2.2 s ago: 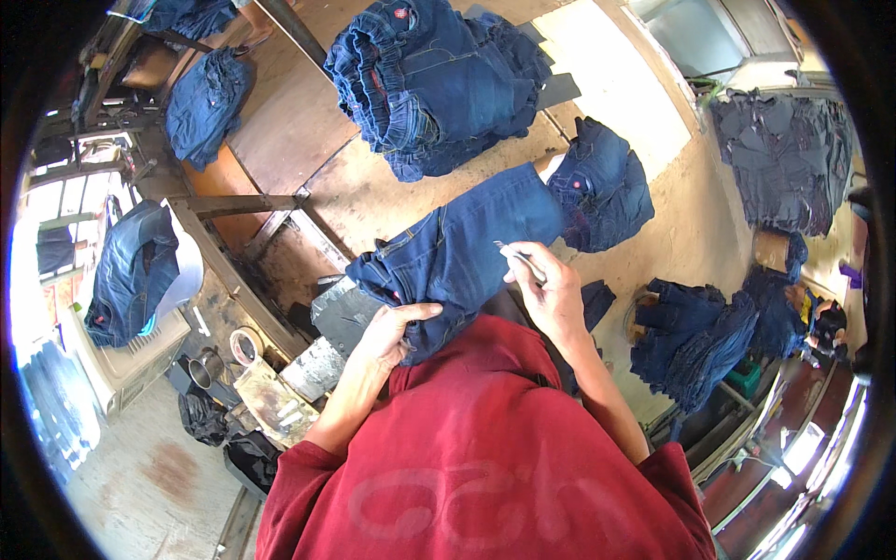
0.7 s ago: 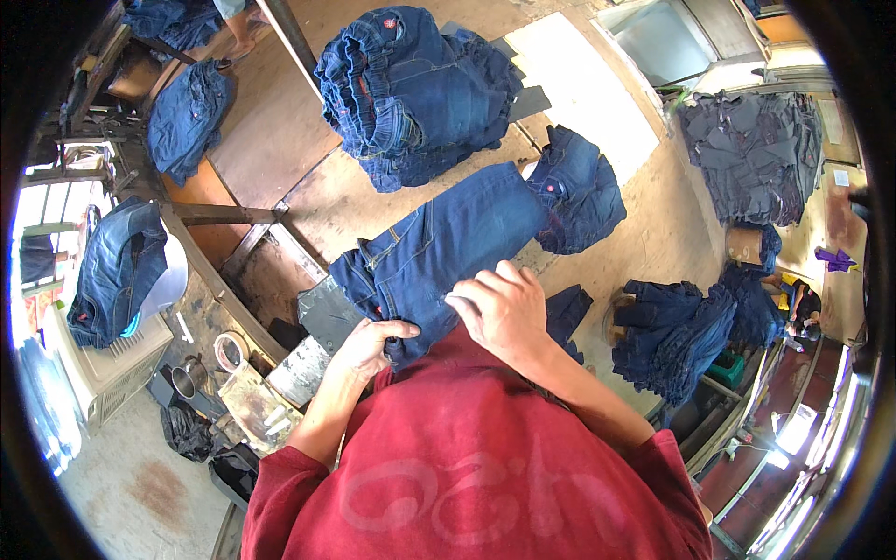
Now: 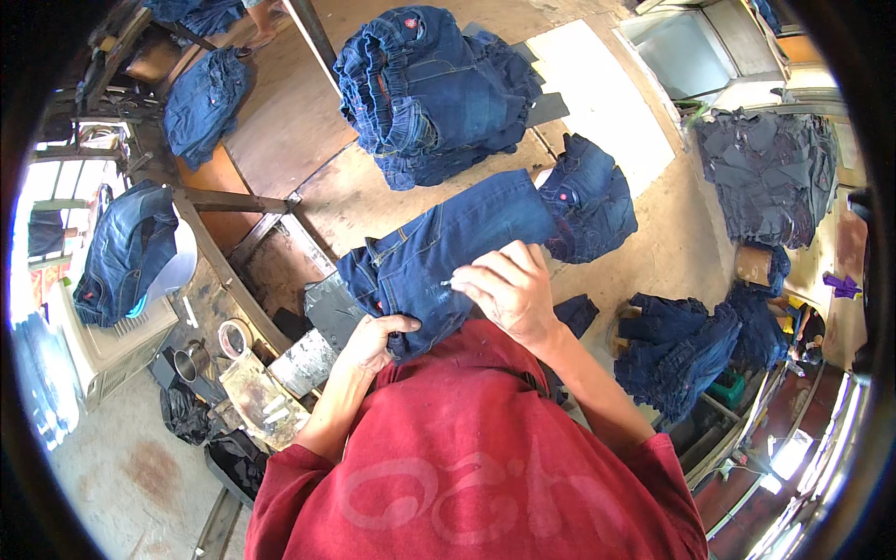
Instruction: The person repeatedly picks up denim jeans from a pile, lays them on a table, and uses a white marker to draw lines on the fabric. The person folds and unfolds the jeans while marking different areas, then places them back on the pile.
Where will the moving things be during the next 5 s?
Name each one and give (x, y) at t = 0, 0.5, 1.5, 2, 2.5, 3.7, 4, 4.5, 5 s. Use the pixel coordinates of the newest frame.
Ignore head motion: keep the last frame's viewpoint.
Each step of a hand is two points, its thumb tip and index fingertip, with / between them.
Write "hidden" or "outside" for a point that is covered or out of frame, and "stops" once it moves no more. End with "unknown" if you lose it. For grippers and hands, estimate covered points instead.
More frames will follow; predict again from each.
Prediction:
white marker: (451, 283) (486, 254) (537, 212) (503, 264) (504, 259) hidden hidden (558, 254) (460, 270)
blue denim jeans: (445, 255) (441, 260) (466, 241) (470, 241) (466, 240) (498, 207) (464, 239) (440, 263) (435, 269)
left hand: (413, 327)/(419, 306) (413, 322)/(419, 302) (472, 255)/(465, 250) (473, 286)/(475, 270) (466, 290)/(467, 278) (449, 201)/(468, 198) (444, 282)/(436, 260) (333, 346)/(302, 326) (472, 205)/(432, 212)
right hand: (460, 286)/(464, 279) (465, 255)/(463, 249) (524, 226)/(533, 206) (508, 274)/(508, 259) (505, 265)/(509, 253) (529, 230)/(533, 213) (491, 312)/(484, 291) (547, 257)/(550, 252) (466, 279)/(460, 267)

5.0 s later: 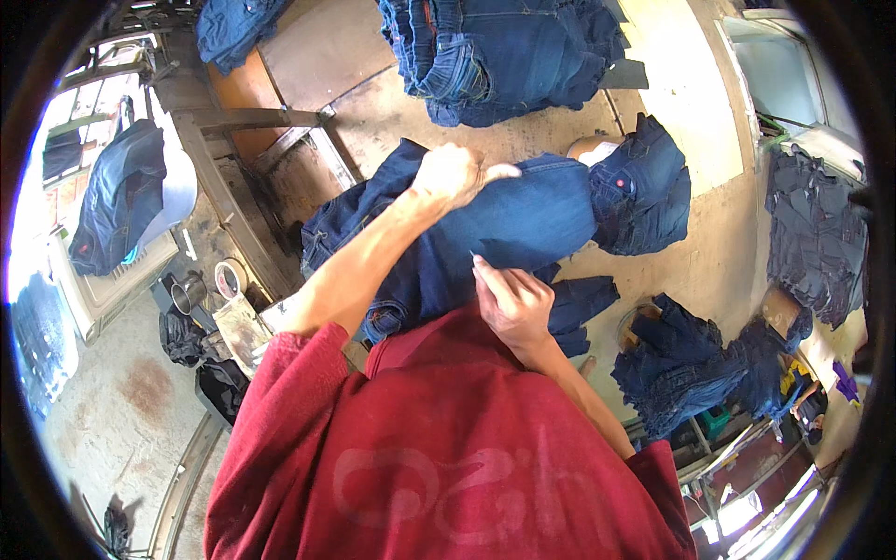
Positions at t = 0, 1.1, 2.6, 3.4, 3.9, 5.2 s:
white marker: (477, 262) (485, 266) (489, 253) (491, 251) (563, 244) (521, 269)
blue denim jeans: (455, 238) (465, 231) (472, 230) (474, 229) (464, 235) (479, 231)
left hand: (513, 181)/(465, 174) (490, 135)/(478, 122) (490, 133)/(476, 126) (489, 135)/(476, 127) (393, 191)/(343, 176) (461, 310)/(467, 276)
right hand: (483, 272)/(478, 260) (489, 274)/(481, 260) (491, 263)/(486, 253) (492, 264)/(488, 254) (546, 243)/(554, 236) (524, 282)/(530, 273)

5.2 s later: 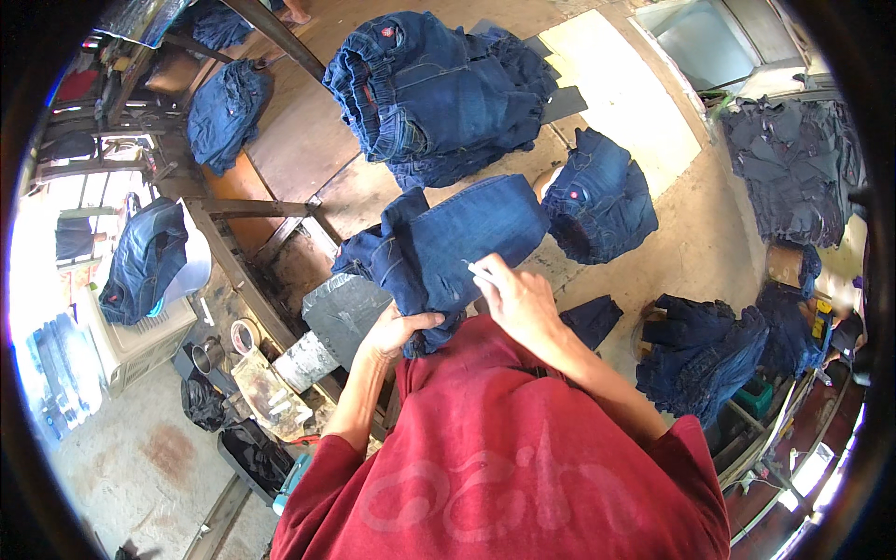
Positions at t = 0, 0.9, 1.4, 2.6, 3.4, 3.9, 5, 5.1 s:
white marker: (479, 270) (453, 312) (569, 215) (588, 222) (607, 191) (451, 334) (653, 187) (677, 182)
blue denim jeans: (441, 252) (450, 254) (437, 256) (433, 110) (441, 97) stops
blue denim jeans: (599, 197) (599, 197) (599, 197) (600, 188) (602, 152) (462, 254) (468, 246) (475, 240)
left hand: (440, 320)/(441, 294) (434, 333)/(446, 307) (360, 301)/(366, 289) (392, 118)/(364, 97) (585, 154)/(593, 170) (387, 287)/(402, 275) (542, 274)/(542, 224) (550, 263)/(553, 210)
right hand: (485, 281)/(488, 271) (454, 332)/(459, 322) (547, 205)/(557, 225) (583, 241)/(595, 222) (585, 204)/(607, 180) (455, 355)/(449, 333) (628, 159)/(640, 184) (645, 156)/(662, 185)

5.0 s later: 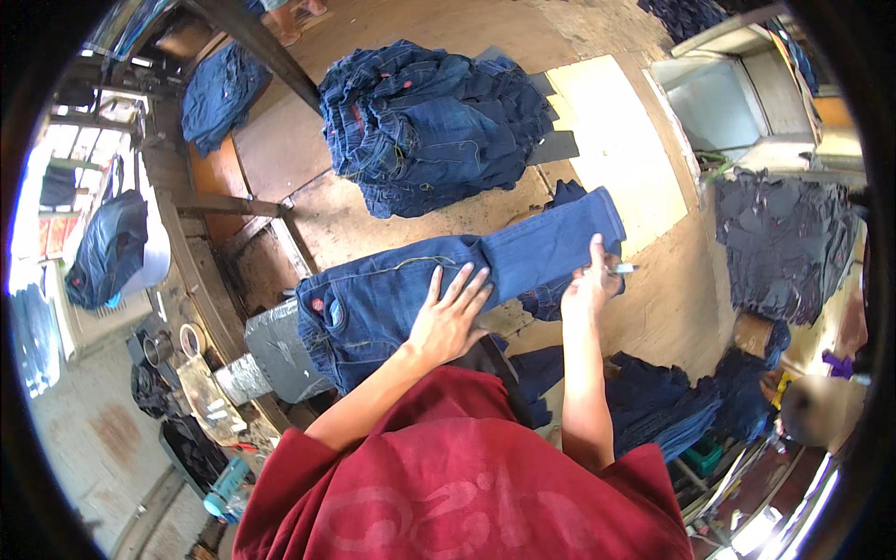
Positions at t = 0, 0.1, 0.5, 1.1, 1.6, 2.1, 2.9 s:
white marker: (619, 269) (643, 276) (356, 346) (603, 238) (450, 307) (437, 279) (434, 268)
blue denim jeans: (413, 297) (418, 294) (390, 299) (399, 301) (392, 307) (385, 304) (385, 297)
left hand: (483, 337)/(491, 289) (495, 326)/(506, 275) (492, 325)/(485, 288) (382, 327)/(352, 278) (474, 257)/(427, 223) (465, 226)/(440, 231) (457, 218)/(438, 229)
right hand: (598, 235)/(605, 263) (614, 242)/(625, 275) (361, 330)/(360, 323) (571, 232)/(596, 239) (452, 319)/(453, 307) (436, 289)/(435, 274) (434, 282)/(432, 271)

